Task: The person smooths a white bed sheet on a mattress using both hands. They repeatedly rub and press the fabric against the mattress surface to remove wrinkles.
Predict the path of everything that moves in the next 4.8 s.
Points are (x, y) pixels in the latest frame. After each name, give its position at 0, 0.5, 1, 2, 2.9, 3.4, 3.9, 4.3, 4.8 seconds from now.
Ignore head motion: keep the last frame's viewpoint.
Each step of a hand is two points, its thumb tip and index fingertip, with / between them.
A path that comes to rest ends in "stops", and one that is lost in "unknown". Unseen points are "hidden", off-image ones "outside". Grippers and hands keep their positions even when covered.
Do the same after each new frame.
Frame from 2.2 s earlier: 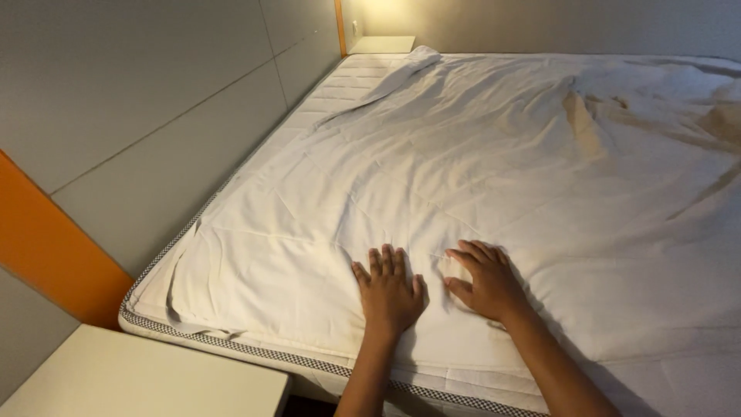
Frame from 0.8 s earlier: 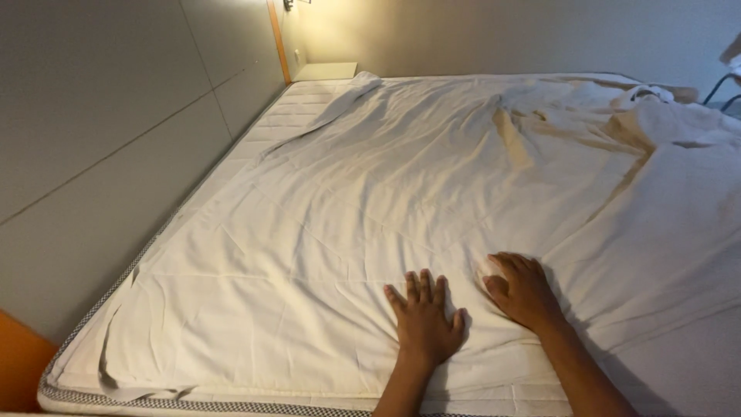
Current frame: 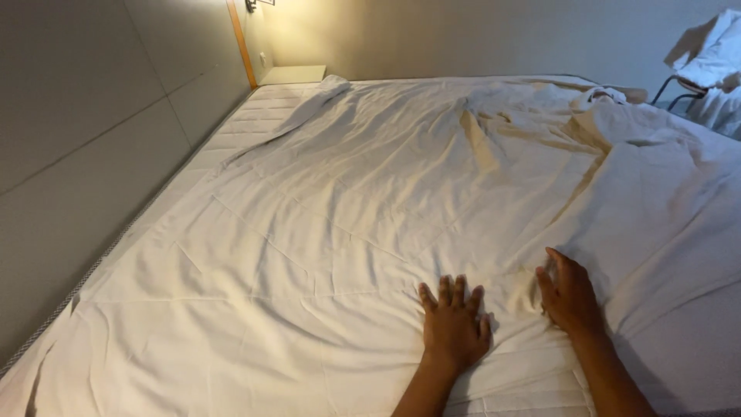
white bed sheet: (423, 214) (427, 216) (428, 218) (440, 220) (434, 220) (431, 214) (441, 215) (459, 218) (469, 217)
left hand: (486, 319)/(478, 285) (489, 321)/(478, 288) (530, 331)/(516, 291) (538, 337)/(534, 303) (533, 337)/(531, 305) (531, 339)/(528, 306) (527, 336)/(524, 305) (527, 324)/(516, 289) (525, 321)/(510, 285)
right hand: (539, 268)/(548, 248) (538, 284)/(550, 260) (588, 275)/(591, 264) (573, 291)/(587, 275) (572, 295)/(589, 276) (576, 298)/(588, 283) (569, 300)/(585, 282) (589, 291)/(597, 280) (608, 278)/(613, 257)

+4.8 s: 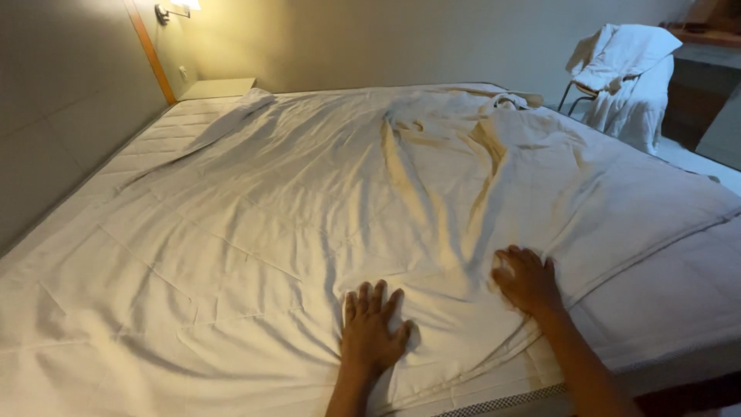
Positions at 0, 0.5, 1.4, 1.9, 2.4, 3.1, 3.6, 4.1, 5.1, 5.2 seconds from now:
left hand: (407, 324)/(397, 289) (413, 324)/(400, 288) (524, 335)/(500, 296) (525, 327)/(502, 289) (502, 322)/(484, 286) (464, 306)/(453, 275) (463, 308)/(448, 277) (443, 298)/(433, 272) (426, 299)/(418, 276) (428, 300)/(418, 276)
right hand: (495, 273)/(500, 254) (504, 280)/(513, 258) (557, 282)/(561, 267) (531, 287)/(541, 262) (509, 304)/(513, 277) (498, 295)/(495, 276) (493, 301)/(496, 281) (480, 297)/(479, 270) (456, 299)/(458, 274) (451, 292)/(452, 265)

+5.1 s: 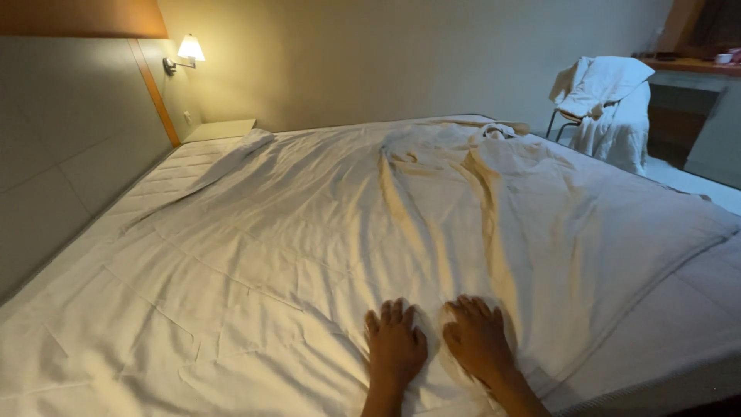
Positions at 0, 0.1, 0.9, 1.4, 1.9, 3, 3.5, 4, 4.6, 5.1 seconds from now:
white bed sheet: (368, 261) (367, 260) (360, 261) (352, 256) (354, 250) (398, 255) (402, 254) (401, 245) (393, 236) (378, 233)
left hand: (418, 331)/(409, 306) (419, 332)/(409, 307) (428, 335)/(413, 306) (434, 338)/(418, 309) (431, 335)/(414, 305) (421, 340)/(402, 314) (469, 313)/(442, 287) (476, 313)/(454, 288) (466, 321)/(444, 291) (460, 316)/(437, 287)
right hand: (448, 329)/(449, 303) (443, 322)/(443, 294) (438, 332)/(443, 301) (442, 336)/(448, 303) (438, 336)/(442, 307) (465, 334)/(452, 314) (475, 311)/(469, 295) (482, 309)/(478, 289) (475, 316)/(467, 295) (474, 318)/(465, 298)

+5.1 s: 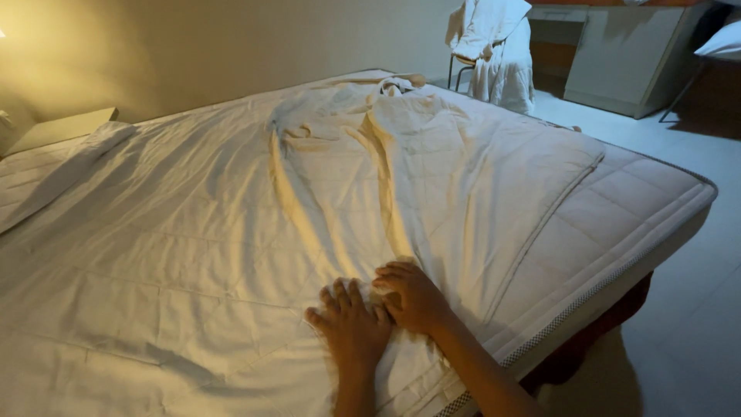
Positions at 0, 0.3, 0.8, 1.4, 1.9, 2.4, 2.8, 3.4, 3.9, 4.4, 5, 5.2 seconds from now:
white bed sheet: (272, 237) (284, 236) (312, 226) (330, 224) (325, 230) (320, 236) (322, 238) (332, 235) (344, 234) (344, 229) (345, 229) (341, 238)
left hand: (375, 304)/(348, 280) (378, 302)/(351, 279) (388, 297)/(366, 275) (445, 277)/(417, 253) (446, 280)/(421, 245) (445, 285)/(427, 259) (453, 293)/(435, 268) (450, 268)/(427, 254) (477, 273)/(458, 249) (485, 278)/(466, 254) (489, 277)/(469, 254) (485, 277)/(457, 271)
right hand: (389, 302)/(377, 284) (397, 286)/(387, 268) (454, 240)/(446, 228) (443, 253)/(437, 229) (442, 254)/(439, 233) (441, 252)/(442, 232) (444, 263)/(443, 237) (493, 227)/(488, 216) (476, 247)/(475, 227) (475, 252)/(477, 226) (520, 213)/(521, 199) (513, 235)/(510, 214)

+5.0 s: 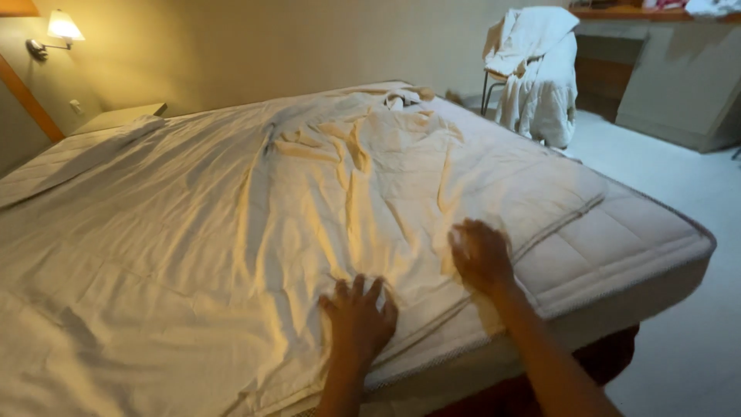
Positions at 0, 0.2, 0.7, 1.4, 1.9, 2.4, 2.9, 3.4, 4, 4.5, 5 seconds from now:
white bed sheet: (255, 232) (252, 240) (256, 234) (254, 230) (257, 234) (256, 235) (240, 241) (236, 243) (227, 241) (223, 243) (250, 248)
left hand: (389, 300)/(378, 274) (389, 299)/(370, 290) (398, 291)/(380, 263) (400, 293)/(385, 264) (405, 293)/(387, 263) (401, 291)/(385, 263) (401, 299)/(389, 269) (401, 298)/(388, 269) (393, 300)/(380, 270) (390, 296)/(377, 266) (398, 294)/(386, 265)
right hand: (455, 240)/(461, 225) (445, 262)/(446, 239) (442, 266)/(446, 241) (444, 270)/(452, 246) (412, 266)/(408, 248) (417, 279)/(420, 257) (419, 282)/(422, 257) (420, 280)/(423, 257) (417, 285)/(419, 259) (411, 283)/(414, 255) (412, 283)/(419, 253)

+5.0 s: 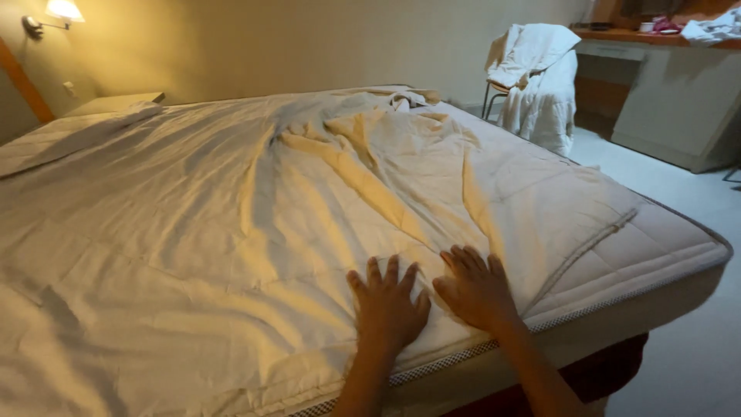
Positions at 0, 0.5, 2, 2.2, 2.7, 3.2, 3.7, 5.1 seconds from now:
white bed sheet: (266, 237) (277, 245) (276, 237) (287, 233) (298, 229) (293, 237) (302, 236) (318, 221)
left hand: (425, 293)/(411, 263) (429, 282)/(404, 260) (444, 271)/(426, 244) (446, 259)/(421, 230) (451, 238)/(436, 242) (465, 262)/(450, 236) (461, 262)/(445, 235) (507, 260)/(482, 228)
right hand: (438, 283)/(445, 252) (468, 268)/(465, 251) (478, 259)/(483, 235) (479, 255)/(486, 229) (520, 222)/(517, 216) (501, 241)/(505, 222) (498, 246)/(504, 225) (518, 241)/(514, 223)

